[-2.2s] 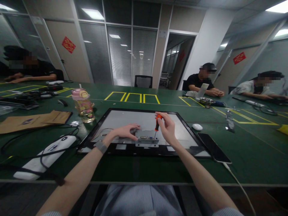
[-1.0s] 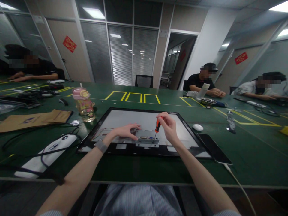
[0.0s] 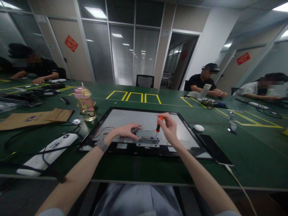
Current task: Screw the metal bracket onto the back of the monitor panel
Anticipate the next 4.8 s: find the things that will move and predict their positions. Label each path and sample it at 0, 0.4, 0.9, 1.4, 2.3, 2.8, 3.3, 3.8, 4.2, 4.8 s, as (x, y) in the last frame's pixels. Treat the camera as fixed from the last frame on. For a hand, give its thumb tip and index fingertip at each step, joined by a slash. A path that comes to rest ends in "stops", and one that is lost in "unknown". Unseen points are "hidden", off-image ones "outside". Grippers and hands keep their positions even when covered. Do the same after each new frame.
right hand: (159, 119)/(157, 117) (162, 116)/(156, 115) (163, 115)/(157, 116) (164, 116)/(158, 116) (162, 118)/(157, 116) (163, 118)/(157, 116) (163, 119)/(157, 117) (162, 118)/(159, 118) stops

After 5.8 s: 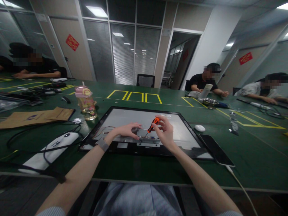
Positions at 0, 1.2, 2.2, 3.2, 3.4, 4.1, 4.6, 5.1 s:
right hand: (153, 124)/(155, 117) (157, 119)/(152, 116) (155, 121)/(150, 116) (155, 123)/(150, 116) (153, 123)/(153, 121) (154, 122)/(151, 119) (154, 122)/(151, 117) (152, 124)/(150, 118)

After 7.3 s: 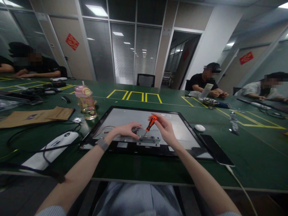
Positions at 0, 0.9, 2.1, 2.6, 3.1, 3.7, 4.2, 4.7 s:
right hand: (155, 121)/(151, 114) (154, 123)/(151, 119) (153, 124)/(150, 115) (153, 123)/(150, 116) (152, 124)/(150, 118) (155, 123)/(152, 121) (155, 124)/(151, 122) (154, 122)/(150, 117)

